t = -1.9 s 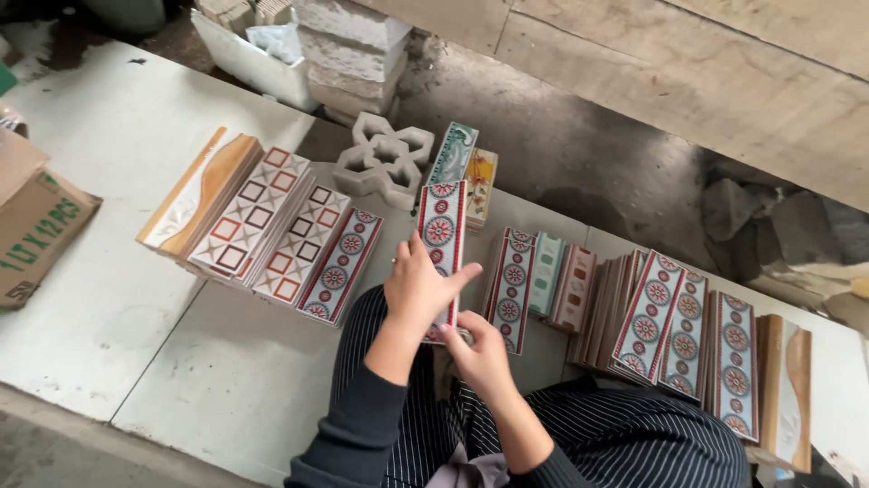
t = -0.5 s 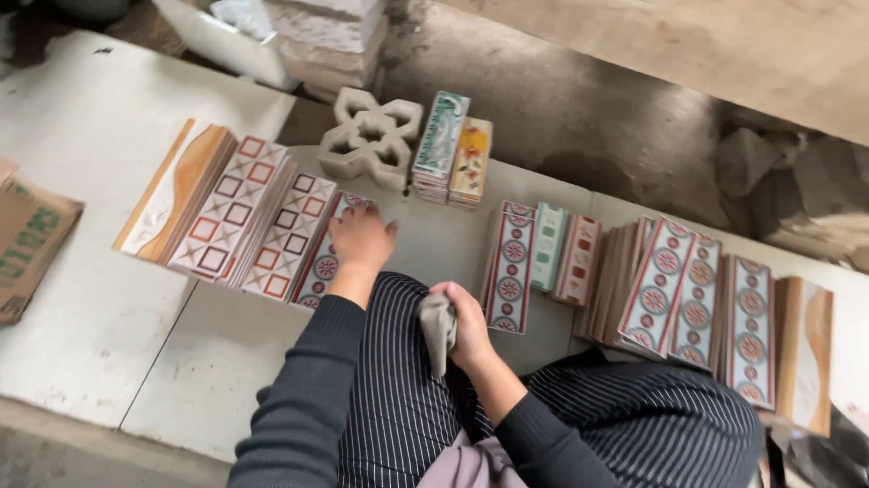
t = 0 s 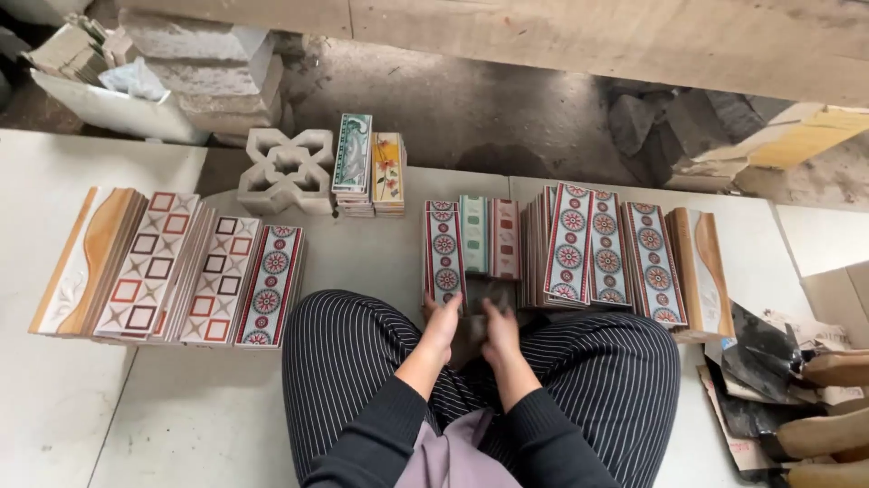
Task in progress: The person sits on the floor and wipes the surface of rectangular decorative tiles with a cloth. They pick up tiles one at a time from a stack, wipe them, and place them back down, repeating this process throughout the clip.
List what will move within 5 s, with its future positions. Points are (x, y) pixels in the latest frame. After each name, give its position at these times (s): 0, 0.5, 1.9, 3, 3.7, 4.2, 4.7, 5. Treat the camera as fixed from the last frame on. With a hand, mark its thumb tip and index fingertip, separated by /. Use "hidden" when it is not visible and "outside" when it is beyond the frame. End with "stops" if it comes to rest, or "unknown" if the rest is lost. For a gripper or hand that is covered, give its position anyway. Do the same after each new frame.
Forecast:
red-bordered medallion tile: (444, 258) (452, 263) (434, 318) (440, 315) (430, 295) (446, 318) (418, 292) (441, 309)
grey wiping cloth: (486, 298) (474, 326) (410, 272) (440, 234) (403, 297) (443, 242) (429, 332) (438, 273)
left hand: (457, 293)/(425, 293) (456, 301)/(422, 301) (390, 284)/(448, 274) (422, 287)/(447, 283) (393, 280)/(390, 253) (416, 289)/(465, 287) (398, 269)/(416, 255) (420, 276)/(452, 269)
right hand: (482, 293)/(494, 297) (472, 306)/(476, 303) (410, 307)/(405, 266) (429, 240)/(434, 236) (401, 329)/(404, 291) (432, 266)/(444, 237) (419, 366)/(429, 323) (427, 307)/(438, 269)

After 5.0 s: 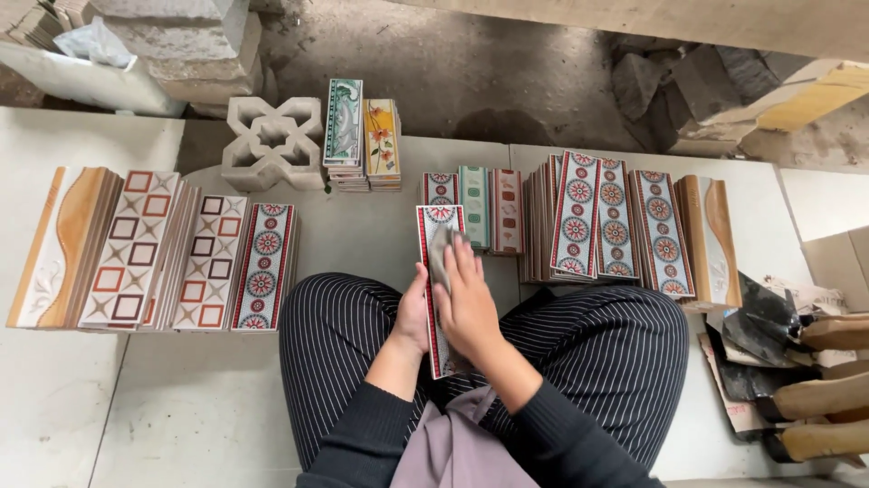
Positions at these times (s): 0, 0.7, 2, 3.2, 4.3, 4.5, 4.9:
red-bordered medallion tile: (447, 291) (432, 283) (438, 285) (460, 298) (432, 285) (432, 280) (456, 297)
grey wiping cloth: (443, 253) (428, 282) (475, 279) (458, 240) (427, 326) (428, 349) (481, 236)
left hand: (423, 257)/(457, 249) (399, 257)/(445, 243) (408, 250)/(446, 241) (438, 265)/(481, 263) (398, 263)/(430, 243) (395, 260)/(428, 237) (430, 269)/(452, 251)
right hand: (431, 290)/(442, 249) (423, 318)/(429, 276) (482, 291)/(488, 251) (440, 232)/(446, 217) (419, 345)/(416, 309) (423, 366)/(420, 329) (475, 243)/(493, 210)

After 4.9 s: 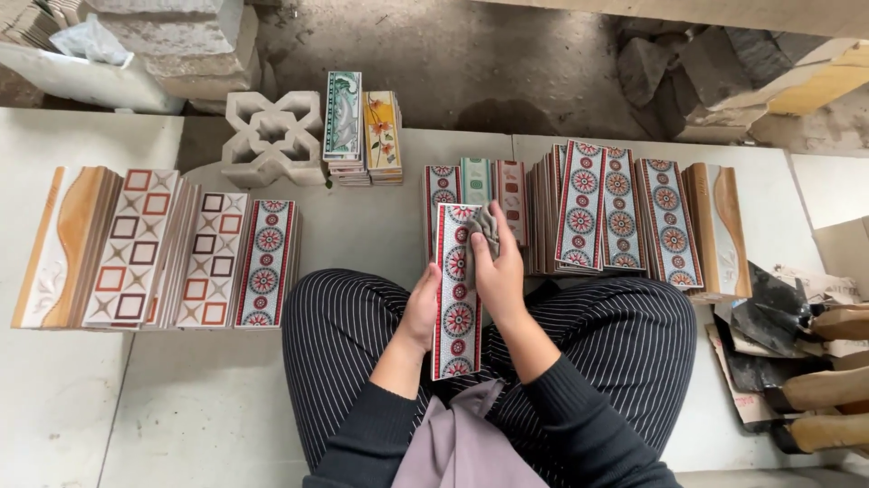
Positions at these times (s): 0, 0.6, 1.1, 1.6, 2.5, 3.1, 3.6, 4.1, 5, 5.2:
red-bordered medallion tile: (458, 290) (429, 269) (357, 250) (251, 232) (260, 254) (266, 262) stops
red-bordered medallion tile: (440, 198) (440, 198) (440, 198) (440, 198) (440, 198) (440, 198) (457, 231) (467, 240) (461, 286) (458, 277)
grey wiping cloth: (483, 228) (480, 335) (408, 324) (384, 286) (396, 285) (423, 283) (464, 305) (477, 297) (490, 322) (427, 319)
left hand: (432, 262)/(454, 244) (407, 247)/(433, 237) (403, 268)/(321, 226) (289, 236)/(259, 204) (291, 260)/(272, 234) (412, 214)/(405, 214) (465, 257)/(433, 248) (448, 264)/(438, 262) (415, 264)/(468, 253) (417, 267)/(463, 256)
right hand: (477, 235)/(495, 202) (466, 332)/(467, 309) (382, 328)/(388, 299) (386, 264)/(369, 267) (398, 260)/(378, 261) (430, 260)/(413, 263) (451, 294)/(451, 283) (474, 274)/(478, 277) (481, 340)/(482, 304) (438, 353)/(421, 330)

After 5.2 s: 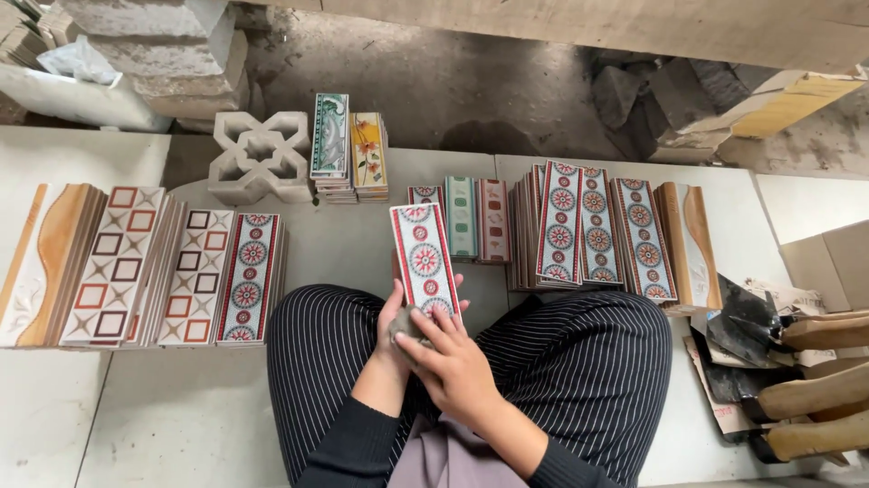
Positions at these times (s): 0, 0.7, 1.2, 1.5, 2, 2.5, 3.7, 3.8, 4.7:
red-bordered medallion tile: (430, 285) (435, 289) (441, 296) (426, 292) (436, 293) (437, 295) (465, 308) (464, 309) (415, 274)
grey wiping cloth: (406, 329) (425, 270) (438, 259) (420, 275) (433, 247) hidden (492, 227) (496, 227) hidden
left hand: (397, 279)/(441, 268) (405, 273)/(446, 266) (408, 281)/(447, 275) (399, 274)/(435, 269) (402, 280)/(443, 272) (406, 285)/(449, 284) (452, 300)/(473, 289) (450, 300)/(471, 288) (425, 264)/(413, 246)
right hand: (417, 363)/(399, 340) (419, 305)/(418, 267) (435, 279)/(434, 248) (427, 280)/(426, 247) (425, 267)/(428, 233) (394, 265)/(386, 233) (485, 208)/(474, 222) (491, 208)/(479, 224) (452, 293)/(435, 249)

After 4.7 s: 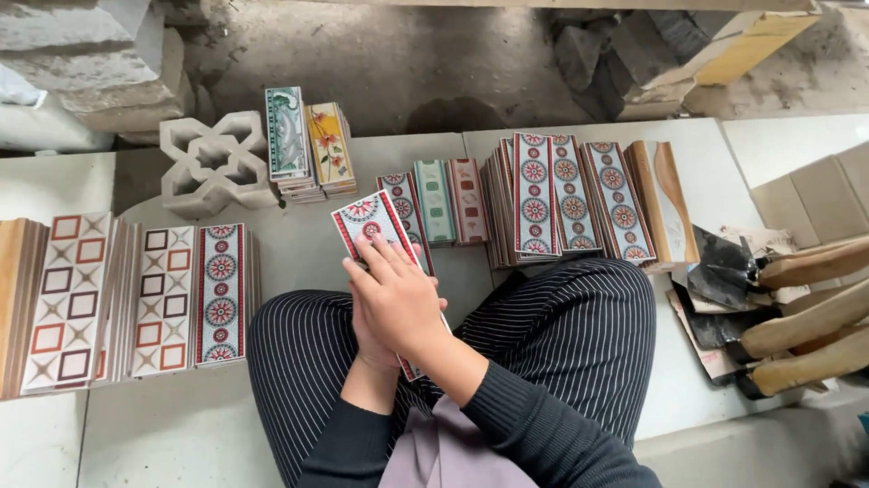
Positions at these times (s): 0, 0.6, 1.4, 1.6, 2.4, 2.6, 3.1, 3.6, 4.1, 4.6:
red-bordered medallion tile: (392, 278) (394, 279) (404, 287) (415, 292) (388, 295) (385, 297) (383, 297) (380, 289) (425, 304) (397, 287)
left hand: (402, 266)/(387, 248) (404, 250)/(377, 241) (397, 279)/(380, 260) (381, 283)/(417, 259) (347, 288)/(408, 258) (343, 293)/(406, 260) (332, 296)/(409, 284) (344, 300)/(389, 265) (377, 285)/(433, 268) (362, 287)/(406, 257)
right hand: (434, 293)/(410, 250) (424, 324)/(416, 274) (381, 327)/(378, 290) (384, 324)/(379, 292) (371, 380)/(353, 366) (368, 382)/(349, 369) (362, 373)/(345, 362) (386, 355)/(363, 340) (429, 300)/(416, 271) (386, 340)/(389, 297)

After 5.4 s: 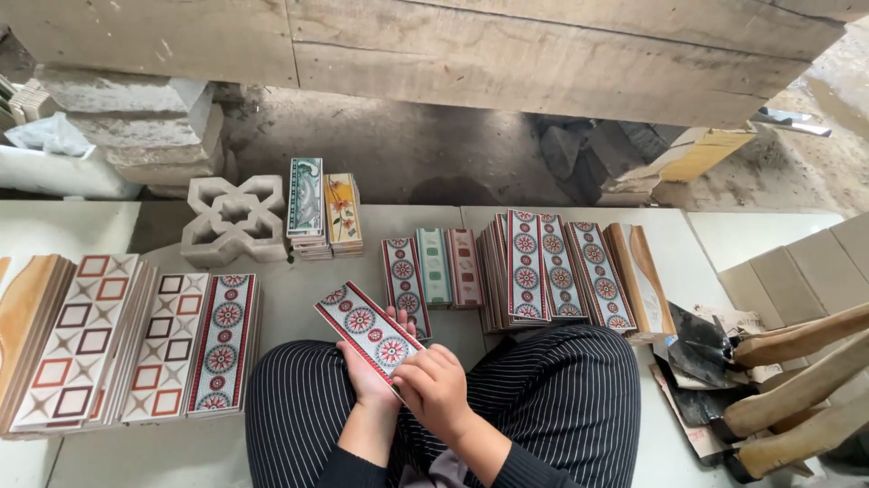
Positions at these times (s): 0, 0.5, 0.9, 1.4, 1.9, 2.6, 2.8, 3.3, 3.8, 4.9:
red-bordered medallion tile: (375, 336) (388, 341) (383, 340) (370, 317) (235, 296) (219, 331) (219, 331) (220, 327) (221, 339) (221, 339)
grey wiping cloth: hidden hidden (437, 381) (435, 404) (350, 410) (381, 400) (382, 400) (383, 399) (432, 346) (458, 379)
left hand: (336, 339)/(382, 311) (349, 339)/(393, 311) (343, 337)/(390, 307) (370, 305)/(336, 287) (273, 295)/(213, 254) (254, 342)/(211, 305) (257, 336)/(219, 308) (251, 324)/(216, 303) (381, 280)/(366, 276) (397, 335)/(384, 329)
right hand: (396, 376)/(396, 375) (399, 406)/(392, 401) (450, 340)/(434, 343) (404, 380)/(406, 389) (344, 359)/(314, 380) (373, 352)/(346, 363) (373, 352)/(345, 363) (374, 352)/(347, 363) (431, 325)/(421, 325) (442, 348)/(443, 343)

